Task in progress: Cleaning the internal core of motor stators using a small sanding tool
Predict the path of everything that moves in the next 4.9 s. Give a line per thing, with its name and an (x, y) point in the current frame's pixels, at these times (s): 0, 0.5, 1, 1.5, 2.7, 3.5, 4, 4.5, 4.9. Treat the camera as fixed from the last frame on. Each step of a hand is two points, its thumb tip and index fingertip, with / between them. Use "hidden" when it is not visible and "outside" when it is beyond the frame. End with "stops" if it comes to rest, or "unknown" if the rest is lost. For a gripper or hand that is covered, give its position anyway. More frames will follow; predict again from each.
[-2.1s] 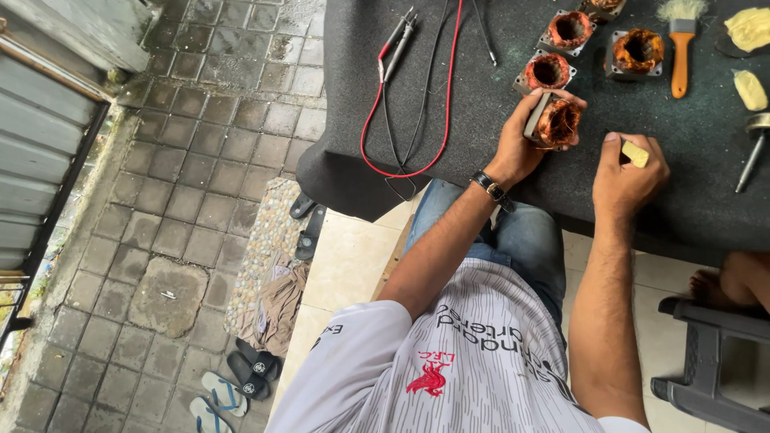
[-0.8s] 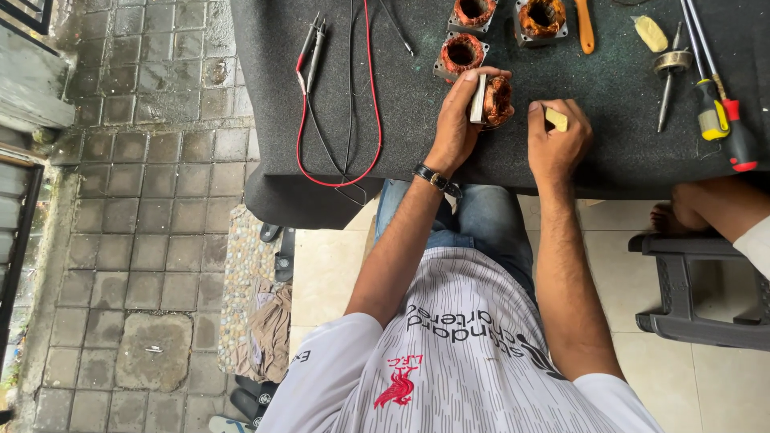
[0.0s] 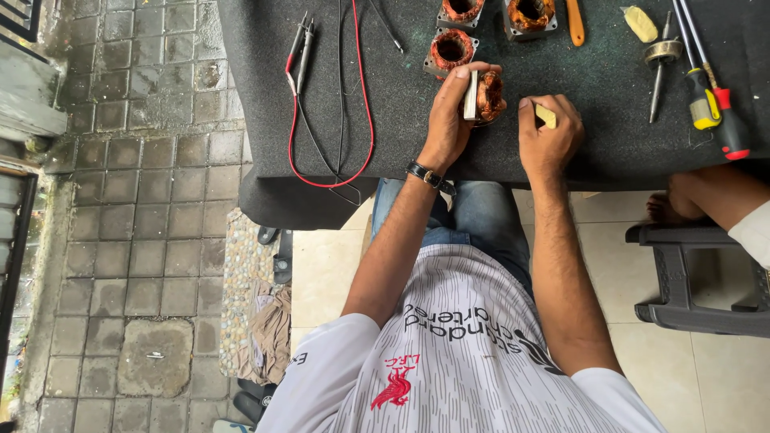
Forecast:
copper-wound motor stator with grey core: (482, 96) (502, 98) (495, 98) (504, 98) (505, 102) (500, 93) (506, 82) (511, 51) (507, 47)
blade scraper with yellow taped handle: (544, 115) (544, 115) (553, 115) (548, 117) (547, 116) (554, 117) (546, 104) (575, 45) (559, 49)
left hand: (465, 69)/(488, 67) (492, 84)/(493, 70) (509, 100)/(500, 77) (521, 118)/(503, 68) (519, 127)/(506, 69) (515, 120)/(497, 68) (513, 109)/(503, 45) (517, 79)/(515, 19) (519, 71)/(512, 10)
right hand: (527, 100)/(526, 105) (527, 101)/(526, 105) (537, 97)/(535, 101) (534, 99)/(531, 103) (532, 100)/(531, 104) (538, 99)/(535, 98) (524, 87)/(523, 79) (550, 33)/(548, 25) (535, 43)/(545, 24)

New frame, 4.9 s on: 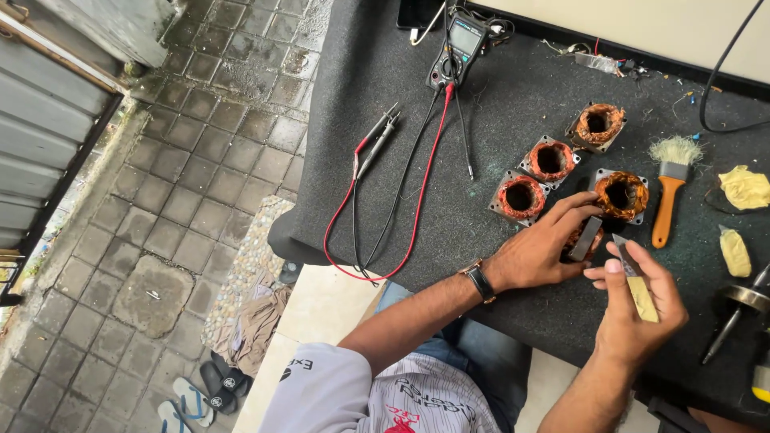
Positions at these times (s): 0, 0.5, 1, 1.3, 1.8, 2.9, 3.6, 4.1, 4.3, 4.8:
blade scraper with yellow taped handle: (635, 279) (625, 268) (621, 287) (598, 293) (588, 290) (591, 288) (581, 294) (635, 281) (625, 278) (600, 272)
right hand: (612, 260)/(630, 243) (603, 248)/(618, 232) (597, 262)/(608, 256) (583, 262)/(592, 256) (580, 263)/(582, 264) (581, 259)/(585, 259) (572, 265)/(576, 266) (611, 262)/(616, 252) (598, 279)/(624, 253) (598, 272)/(611, 253)

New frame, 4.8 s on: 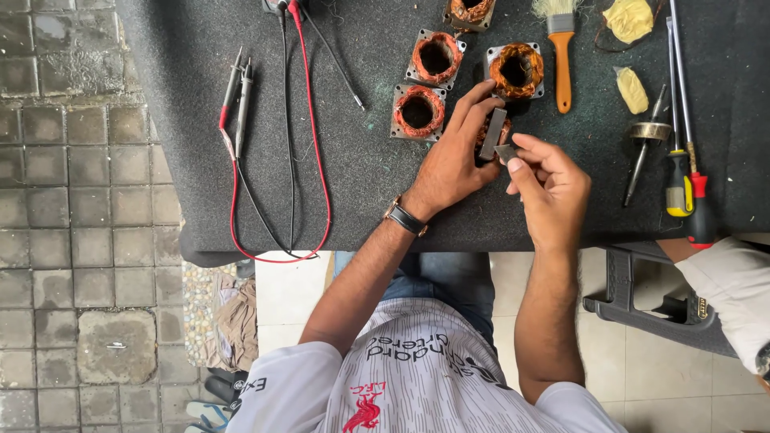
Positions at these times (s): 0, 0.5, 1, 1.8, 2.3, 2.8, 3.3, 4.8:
right hand: (512, 160)/(519, 135) (500, 143)/(501, 143) (499, 144)/(499, 152) (500, 148)/(500, 160) (507, 140)/(509, 148) (505, 145)/(506, 149) (500, 145)/(503, 152) (511, 135)/(511, 142)

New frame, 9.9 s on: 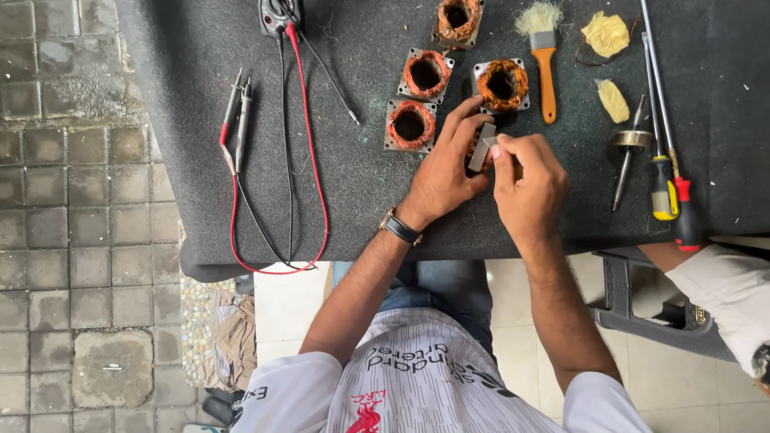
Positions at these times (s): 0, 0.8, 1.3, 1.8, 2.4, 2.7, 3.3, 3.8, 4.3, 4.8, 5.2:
blade scraper with yellow taped handle: (509, 155) (509, 142) (508, 147) (499, 171) (506, 157) (509, 154) (506, 161) (507, 161) (507, 164) (504, 168) (497, 176)
right hand: (497, 144)/(500, 146) (497, 129)/(497, 130) (496, 135)/(495, 135) (484, 159)/(482, 159) (493, 147)/(493, 147) (496, 144)/(497, 144) (492, 149)/(494, 149) (493, 148)/(494, 147) (492, 153)/(493, 152) (490, 155)/(490, 156) (482, 164)/(482, 165)

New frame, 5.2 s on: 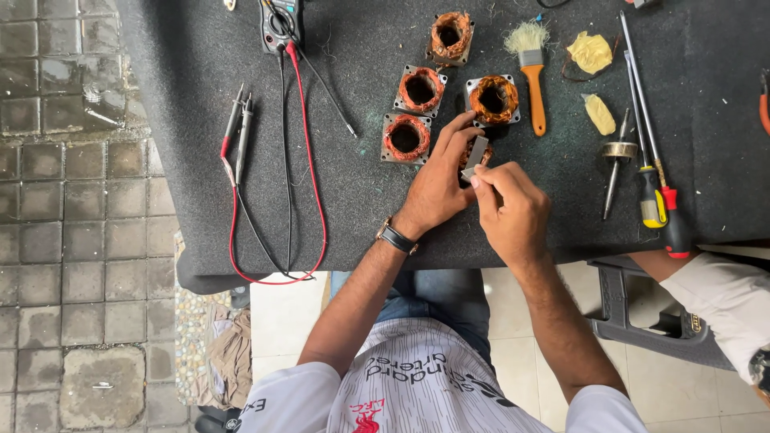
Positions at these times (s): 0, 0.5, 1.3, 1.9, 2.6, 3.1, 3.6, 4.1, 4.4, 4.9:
blade scraper with yellow taped handle: (490, 186) (493, 182) (497, 181) (490, 188) (494, 192) (534, 161) (503, 169) stops
right hand: (475, 175)/(475, 176) (480, 169)/(480, 172) (484, 169)/(484, 172) (474, 174)/(474, 171) (498, 190)/(497, 167) (518, 164)/(514, 163) (486, 174)/(486, 173) (491, 166)/(487, 171) stops

